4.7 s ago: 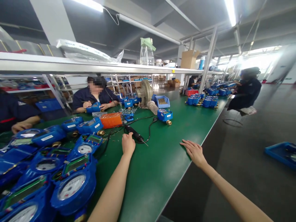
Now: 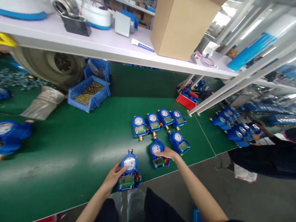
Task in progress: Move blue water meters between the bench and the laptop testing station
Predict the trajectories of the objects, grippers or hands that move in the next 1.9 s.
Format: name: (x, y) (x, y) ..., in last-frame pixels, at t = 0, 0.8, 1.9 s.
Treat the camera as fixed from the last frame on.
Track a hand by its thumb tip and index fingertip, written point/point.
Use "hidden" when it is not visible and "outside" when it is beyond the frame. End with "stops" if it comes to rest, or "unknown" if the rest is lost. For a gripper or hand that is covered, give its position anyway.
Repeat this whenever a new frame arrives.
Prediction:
blue water meter: (129, 172) (26, 199) outside
blue water meter: (159, 154) (123, 164) (32, 145)
left hand: (126, 165)/(124, 161) (8, 200)/(20, 197) outside
right hand: (156, 154)/(161, 149) (119, 166)/(123, 162) (17, 137)/(37, 138)

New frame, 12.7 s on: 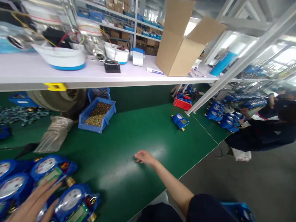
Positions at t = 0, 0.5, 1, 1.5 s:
blue water meter: (180, 121) (180, 121) (179, 123) (174, 149)
right hand: (135, 154)/(136, 156) (187, 113)/(186, 115) (183, 120)/(180, 121) (179, 142)/(172, 144)

